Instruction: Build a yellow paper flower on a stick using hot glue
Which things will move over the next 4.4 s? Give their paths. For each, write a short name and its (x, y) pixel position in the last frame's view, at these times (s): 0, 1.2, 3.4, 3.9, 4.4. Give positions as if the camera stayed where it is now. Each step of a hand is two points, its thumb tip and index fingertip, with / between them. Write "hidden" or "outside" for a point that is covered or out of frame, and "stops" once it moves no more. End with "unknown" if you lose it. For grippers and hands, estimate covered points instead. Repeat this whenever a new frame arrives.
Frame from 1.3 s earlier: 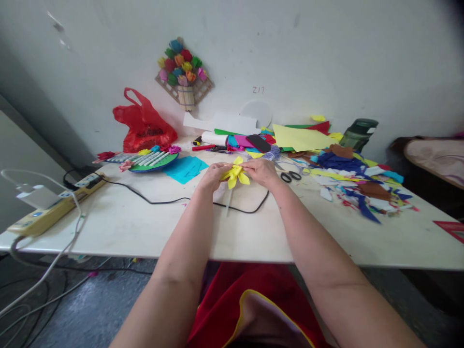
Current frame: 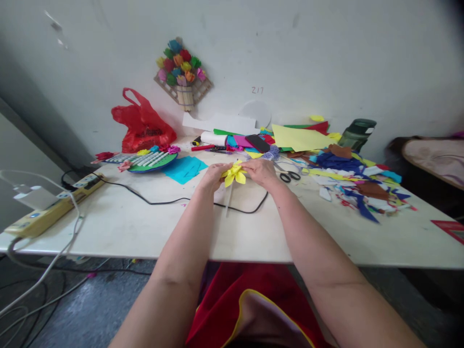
yellow paper flower: (234, 174) (225, 165) (231, 172) stops
white hot glue gun: (241, 159) (241, 171) hidden (251, 158) (250, 158)
left hand: (236, 164)/(233, 169) (219, 156)/(219, 162) (226, 159)/(225, 169) stops
right hand: (244, 168)/(237, 166) (249, 178)/(243, 168) unknown

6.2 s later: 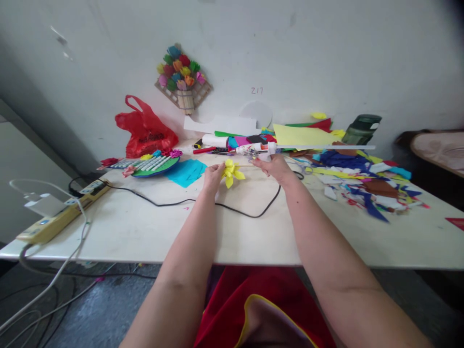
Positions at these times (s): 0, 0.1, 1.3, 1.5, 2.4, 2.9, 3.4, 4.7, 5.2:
yellow paper flower: (232, 172) (231, 172) (214, 163) (215, 163) (226, 166) (228, 167) (231, 170) (231, 172) (231, 173)
white hot glue gun: (257, 150) (260, 148) (257, 161) (250, 166) (242, 166) (245, 161) stops
thin wooden stick: hidden hidden (230, 144) (232, 143) (251, 150) (251, 157) (247, 163) (243, 167) (244, 170)
left hand: (225, 162)/(226, 169) (225, 162)/(225, 169) (203, 156)/(205, 165) (203, 156)/(205, 164) (217, 156)/(217, 164) (221, 158)/(220, 165) (226, 161)/(224, 167) stops
right hand: (250, 161)/(256, 165) (253, 158)/(260, 163) (265, 170)/(263, 160) (258, 174)/(254, 164) (252, 176)/(243, 168) (252, 167)/(249, 167) (249, 164)/(248, 160) (245, 170)/(241, 167) (243, 171)/(241, 171)

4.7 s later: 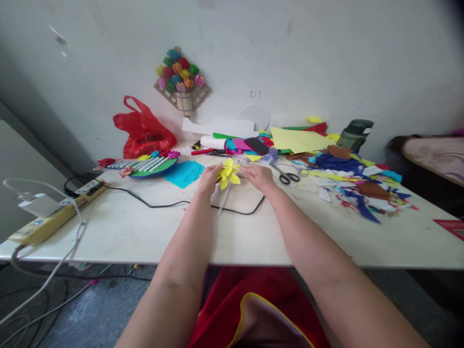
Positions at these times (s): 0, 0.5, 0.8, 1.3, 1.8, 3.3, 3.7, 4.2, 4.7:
left hand: (225, 164)/(224, 168) (225, 164)/(224, 169) (221, 161)/(225, 168) (224, 170)/(225, 169) (226, 173)/(226, 170) (224, 171)/(224, 168) (222, 171)/(222, 167) (222, 170)/(220, 165) (227, 171)/(226, 164)
right hand: (243, 172)/(238, 169) (240, 173)/(238, 172) (241, 173)/(239, 172) (241, 173)/(240, 173) (241, 173)/(239, 173) (242, 172)/(241, 173) (245, 171)/(243, 172) (249, 172)/(251, 175) (240, 172)/(250, 178)

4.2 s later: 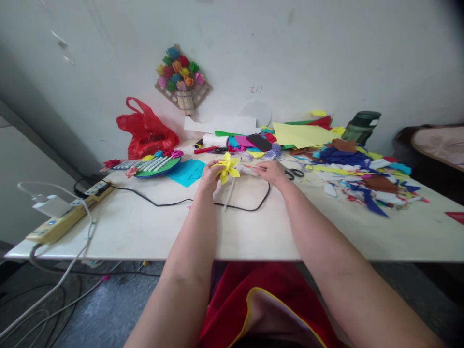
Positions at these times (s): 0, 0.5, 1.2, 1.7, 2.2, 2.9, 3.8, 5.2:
yellow paper flower: (228, 167) (234, 168) (236, 166) (239, 164) (242, 175) (243, 183) (235, 168) (239, 182)
thin wooden stick: (246, 166) (249, 167) (250, 162) (253, 153) (253, 162) (248, 168) hidden (247, 167)
left hand: (225, 167)/(224, 163) (230, 168)/(229, 161) (229, 164)/(232, 159) (222, 153)/(234, 156) (231, 167)/(233, 158) (239, 174)/(233, 174) (228, 163)/(222, 166) (237, 171)/(239, 169)

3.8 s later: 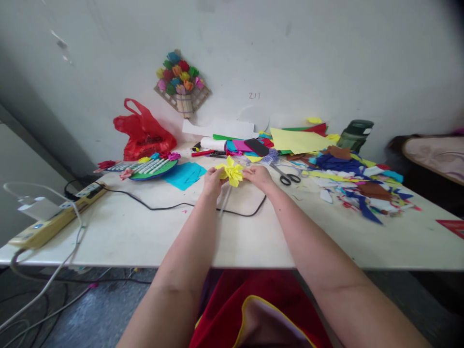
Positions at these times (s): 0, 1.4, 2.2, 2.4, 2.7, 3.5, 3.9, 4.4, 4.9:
yellow paper flower: (232, 172) (236, 186) (235, 186) (232, 183) (229, 181) (231, 180) stops
thin wooden stick: hidden (244, 172) (243, 164) (236, 156) (241, 170) (229, 169) (232, 168) (235, 167) (235, 169)
left hand: (225, 167)/(219, 170) (234, 176)/(236, 173) (234, 174)/(232, 175) (231, 172)/(229, 173) (227, 170)/(226, 171) (227, 170)/(228, 169) (229, 169)/(227, 171) (229, 168)/(228, 171) (233, 170)/(229, 174)
right hand: (242, 174)/(246, 178) (243, 176)/(245, 179) (241, 170)/(245, 175) (244, 163)/(243, 166) (242, 169)/(241, 174) (238, 172)/(233, 167) (241, 171)/(236, 166) stops

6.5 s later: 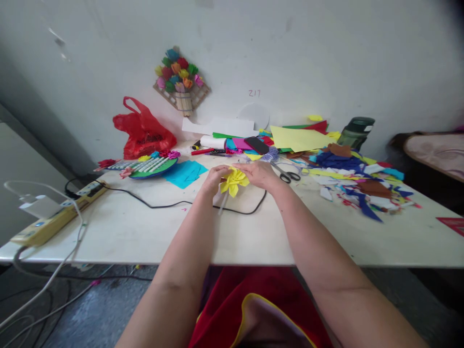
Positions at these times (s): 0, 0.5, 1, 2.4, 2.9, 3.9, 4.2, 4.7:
left hand: (232, 171)/(231, 172) (226, 166)/(229, 165) (217, 164)/(222, 163) (229, 169)/(229, 171) (230, 171)/(230, 173) (231, 172)/(233, 174) (231, 174)/(233, 174) (234, 176)/(235, 176)

